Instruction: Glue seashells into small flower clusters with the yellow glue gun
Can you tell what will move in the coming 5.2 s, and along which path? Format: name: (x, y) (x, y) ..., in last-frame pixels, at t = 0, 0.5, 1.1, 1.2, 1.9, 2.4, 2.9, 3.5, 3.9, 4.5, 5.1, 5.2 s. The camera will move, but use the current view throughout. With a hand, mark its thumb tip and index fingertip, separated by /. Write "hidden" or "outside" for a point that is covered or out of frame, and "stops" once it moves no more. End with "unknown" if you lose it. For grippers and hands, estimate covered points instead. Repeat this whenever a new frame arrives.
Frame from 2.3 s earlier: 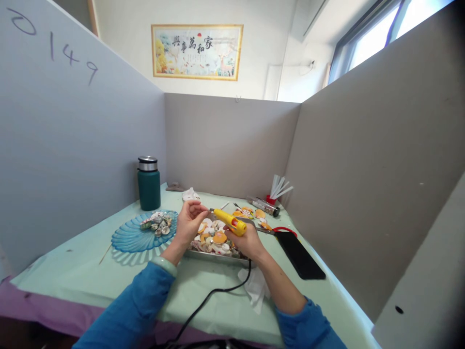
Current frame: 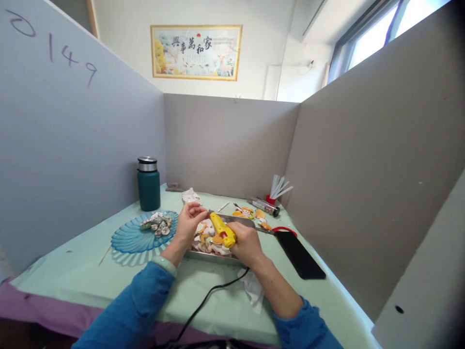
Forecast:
yellow glue gun: (224, 230) (225, 229) (223, 230) (223, 230) (225, 230) (226, 228) (227, 227) (226, 227) (225, 228) (230, 229) (227, 239) (227, 239)
right hand: (233, 239)/(223, 229) (232, 237)/(224, 229) (233, 239)/(223, 229) (233, 238)/(223, 229) (232, 238)/(223, 230) (229, 237)/(223, 232) (231, 236)/(224, 232) (230, 236)/(223, 230) (229, 237)/(223, 230) (232, 236)/(233, 231) (226, 226)/(228, 229) (217, 228)/(218, 231)

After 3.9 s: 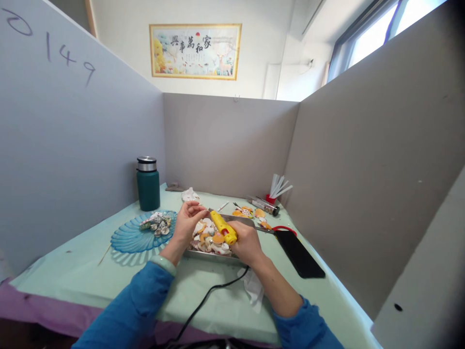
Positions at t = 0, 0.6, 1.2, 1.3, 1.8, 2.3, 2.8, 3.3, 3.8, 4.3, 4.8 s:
yellow glue gun: (225, 228) (230, 228) (225, 239) stops
small seashell piece: (207, 209) (206, 209) (205, 208) (205, 207) (202, 205) (212, 212) (214, 212) (215, 214) (216, 215) hidden hidden
small seashell flower cluster: hidden hidden hidden hidden (211, 214) (229, 211) (226, 214) (221, 215) (219, 217) stops
left hand: (208, 211)/(198, 205) (204, 210)/(195, 205) (204, 209)/(195, 204) (203, 209)/(193, 204) (199, 207)/(190, 202) (210, 211)/(202, 205) (212, 212)/(203, 207) (214, 215)/(205, 207) (215, 216)/(207, 209) (216, 218)/(209, 206) (217, 220)/(211, 205)
right hand: (228, 236)/(223, 230) (232, 235)/(233, 230) (226, 225)/(228, 229) (217, 228)/(217, 230) (213, 221)/(210, 219) (231, 203)/(232, 213) (227, 209)/(226, 209) (221, 219)/(218, 213) stops

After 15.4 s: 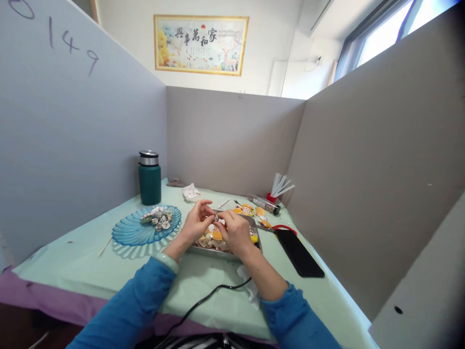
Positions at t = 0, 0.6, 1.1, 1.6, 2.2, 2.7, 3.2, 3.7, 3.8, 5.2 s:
right hand: (216, 222)/(217, 219) (222, 215)/(218, 214) (221, 217)/(219, 209) (221, 217)/(218, 212) (222, 217)/(219, 212) stops

